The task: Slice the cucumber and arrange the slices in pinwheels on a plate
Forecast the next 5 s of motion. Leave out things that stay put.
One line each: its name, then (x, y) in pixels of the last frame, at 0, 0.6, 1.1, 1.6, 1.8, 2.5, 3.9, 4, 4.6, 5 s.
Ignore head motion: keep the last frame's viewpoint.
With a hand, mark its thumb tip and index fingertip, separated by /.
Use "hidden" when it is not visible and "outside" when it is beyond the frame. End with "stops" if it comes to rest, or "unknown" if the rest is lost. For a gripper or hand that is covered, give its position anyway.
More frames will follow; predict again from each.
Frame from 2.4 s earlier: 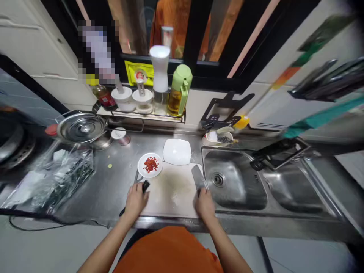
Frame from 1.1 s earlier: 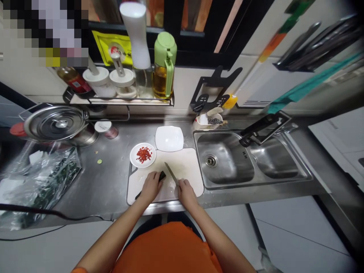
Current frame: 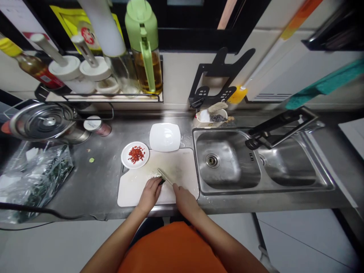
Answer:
kitchen knife: (167, 178) (169, 186) (169, 186) (168, 185) (167, 185) (164, 179) (168, 183) (168, 183) (167, 182) (164, 179)
right hand: (180, 193)/(175, 189) (184, 202)/(176, 196) (183, 201)/(177, 198) (182, 199)/(176, 197) (182, 199)/(176, 197) (178, 193)/(172, 192) (182, 198)/(175, 196) (182, 199)/(176, 196) (182, 199)/(175, 196) (179, 195)/(173, 193)

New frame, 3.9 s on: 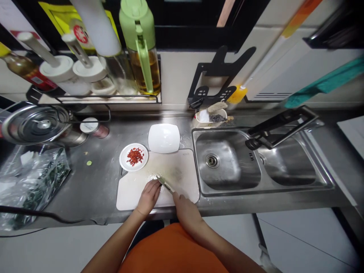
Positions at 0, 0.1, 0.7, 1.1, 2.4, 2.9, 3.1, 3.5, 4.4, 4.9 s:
kitchen knife: (167, 185) (167, 186) (166, 185) (164, 182) (165, 183) (166, 185) (166, 185) (164, 181) (165, 176) (166, 184)
right hand: (182, 201)/(175, 198) (182, 201)/(176, 199) (182, 201)/(175, 199) (179, 198)/(173, 195) (180, 198)/(174, 195) (182, 200)/(175, 197) (181, 200)/(174, 197) (178, 196)/(172, 195) (178, 192)/(172, 186) (181, 200)/(175, 197)

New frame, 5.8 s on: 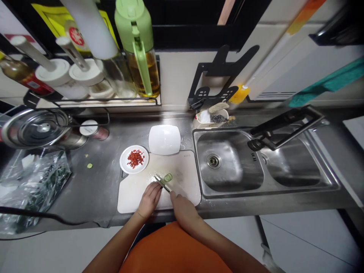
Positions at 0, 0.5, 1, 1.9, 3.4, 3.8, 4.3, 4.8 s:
right hand: (179, 200)/(173, 198) (172, 192)/(168, 191) (180, 195)/(173, 190) (182, 204)/(174, 199) (181, 200)/(174, 197) (183, 206)/(175, 200) (181, 204)/(174, 199) (177, 196)/(171, 195)

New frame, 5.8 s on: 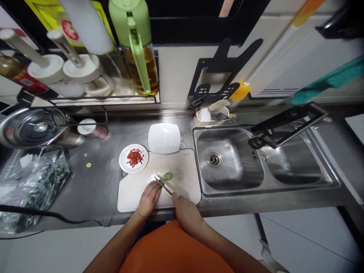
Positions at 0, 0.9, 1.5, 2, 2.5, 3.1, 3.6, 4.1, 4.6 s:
kitchen knife: (166, 186) (162, 181) (159, 177) (163, 183) (173, 192) (182, 191) (167, 188) (167, 187) (164, 184)
right hand: (182, 204)/(175, 198) (176, 195)/(171, 195) (174, 191)/(168, 186) (179, 198)/(173, 195) (190, 208)/(182, 204) (198, 209)/(190, 204) (182, 203)/(176, 198) (182, 204)/(175, 199) (179, 200)/(173, 197)

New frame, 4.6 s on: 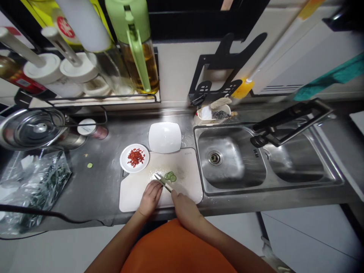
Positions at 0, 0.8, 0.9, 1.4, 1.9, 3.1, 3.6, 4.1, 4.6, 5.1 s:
kitchen knife: (165, 184) (160, 177) (161, 177) (166, 185) (165, 185) (160, 177) (167, 179) (168, 180) (170, 180) (180, 181)
dark green cucumber: (161, 184) (162, 184) (162, 184) (161, 184) (160, 184) (161, 184) (146, 188) (125, 184) (124, 185) (122, 195)
left hand: (160, 189)/(163, 184) (160, 189)/(163, 184) (160, 189)/(163, 183) (160, 189)/(163, 185) (160, 189)/(162, 185) (160, 189)/(163, 184) (146, 192)/(146, 182) (130, 185)/(122, 177) (133, 183)/(122, 175) (175, 182)/(175, 178)
right hand: (181, 200)/(174, 196) (173, 191)/(168, 189) (175, 191)/(169, 187) (182, 200)/(175, 197) (182, 203)/(175, 198) (174, 192)/(168, 188) (184, 192)/(176, 186) (184, 189)/(181, 186) stops

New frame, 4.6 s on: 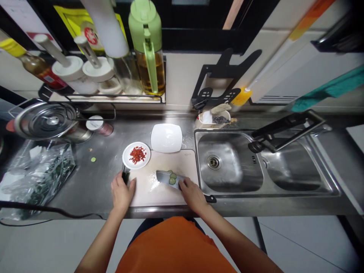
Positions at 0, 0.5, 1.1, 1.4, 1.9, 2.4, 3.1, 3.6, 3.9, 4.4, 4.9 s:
kitchen knife: (169, 178) (179, 180) (176, 194) (173, 193) (177, 186) (172, 185) (167, 186) (166, 187) (165, 187) (168, 188) (174, 192)
dark green cucumber: (125, 180) (122, 190) stops
single cucumber slice: hidden hidden hidden (164, 172) (157, 174) (159, 175) (159, 175) (158, 176) (158, 175) (158, 175) (151, 174)
left hand: (134, 179)/(124, 170) (174, 181)/(174, 176) (168, 175)/(170, 171) (163, 171)/(163, 172) (156, 178)/(157, 172) (158, 177)/(157, 173) (157, 178)/(158, 174) (157, 178)/(157, 174) (158, 178)/(158, 174) (157, 177)/(157, 175) (150, 174)/(149, 175)
right hand: (184, 187)/(181, 186) (184, 187)/(180, 186) (192, 201)/(188, 201) (190, 203)/(185, 201) (189, 196)/(186, 197) (183, 199)/(179, 195) (180, 201)/(173, 194) (178, 201)/(172, 195) (177, 201)/(172, 195) (181, 206)/(175, 198) (190, 211)/(181, 204)

